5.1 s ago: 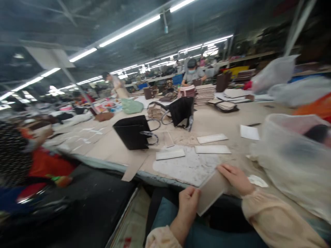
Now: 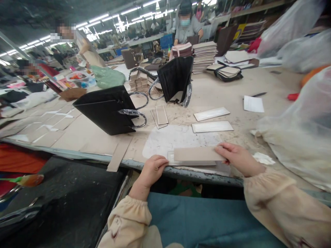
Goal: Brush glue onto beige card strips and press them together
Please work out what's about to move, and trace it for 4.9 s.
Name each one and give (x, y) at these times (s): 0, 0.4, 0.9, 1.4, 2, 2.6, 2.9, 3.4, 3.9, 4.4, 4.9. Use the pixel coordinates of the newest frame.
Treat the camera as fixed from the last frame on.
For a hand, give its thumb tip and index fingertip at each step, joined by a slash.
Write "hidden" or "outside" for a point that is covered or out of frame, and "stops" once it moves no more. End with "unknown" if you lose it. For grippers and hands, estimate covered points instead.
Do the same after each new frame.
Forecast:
right hand: (215, 148)/(217, 154) (208, 150)/(211, 156) stops

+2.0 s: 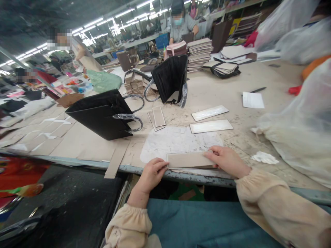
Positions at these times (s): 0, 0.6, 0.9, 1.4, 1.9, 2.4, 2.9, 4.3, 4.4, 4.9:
right hand: (206, 153)/(211, 160) (205, 153)/(211, 160) (205, 153)/(210, 159) (206, 153)/(210, 160) (205, 153)/(210, 159) (206, 152)/(208, 158) (206, 152)/(209, 159) (213, 156)/(210, 151) stops

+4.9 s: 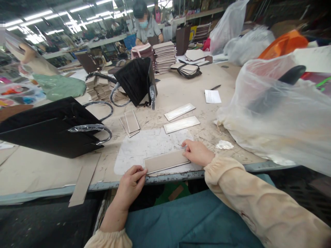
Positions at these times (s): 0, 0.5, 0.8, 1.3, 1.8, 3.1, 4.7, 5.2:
white dark-edged backing panel: (167, 164) (167, 164) (167, 164) (161, 164) (162, 164) (167, 161) (134, 124) (134, 124)
beige card strip: (167, 161) (167, 161) (167, 161) (160, 162) (161, 162) (167, 159) (134, 124) (134, 124)
left hand: (145, 175)/(149, 171) (145, 175)/(149, 171) (145, 175)/(149, 171) (147, 175)/(149, 172) (146, 174)/(149, 173) (159, 179)/(152, 161) (103, 166)/(99, 163) (83, 175)/(76, 170)
right hand: (185, 152)/(182, 147) (186, 152)/(181, 146) (186, 152)/(182, 145) (174, 159)/(170, 149) (164, 178)/(170, 154) (173, 174)/(176, 154) unknown

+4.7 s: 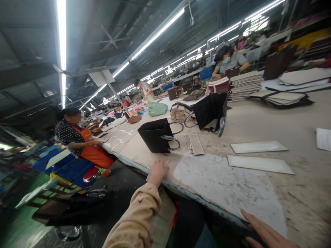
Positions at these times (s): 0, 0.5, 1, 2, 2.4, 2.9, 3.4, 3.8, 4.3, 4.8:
white dark-edged backing panel: (260, 164) (260, 164) (260, 164) (246, 189) (240, 201) (238, 205) stops
beige card strip: (159, 165) (158, 162) (249, 199) (310, 191) (268, 200) (241, 197) (239, 196) stops
left hand: (170, 166)/(167, 163) (158, 165)/(155, 160) (227, 199)/(236, 187) unknown

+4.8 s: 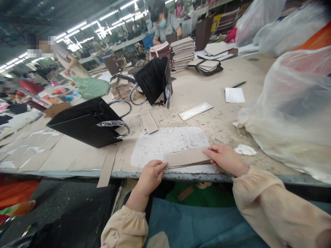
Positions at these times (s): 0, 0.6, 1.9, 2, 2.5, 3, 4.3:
white dark-edged backing panel: (188, 164) (188, 163) (188, 160) (188, 159) (187, 160) (193, 157) (183, 162)
left hand: (162, 168)/(169, 164) (163, 168)/(169, 164) (164, 167)/(169, 165) (164, 167)/(169, 165) (165, 167)/(169, 165) (164, 167)/(168, 165) (179, 175)/(173, 156)
right hand: (205, 150)/(206, 157) (205, 150)/(207, 157) (205, 152)/(208, 148) (205, 152)/(208, 148) (206, 152)/(208, 146) (172, 179)/(174, 155) (186, 173)/(186, 155)

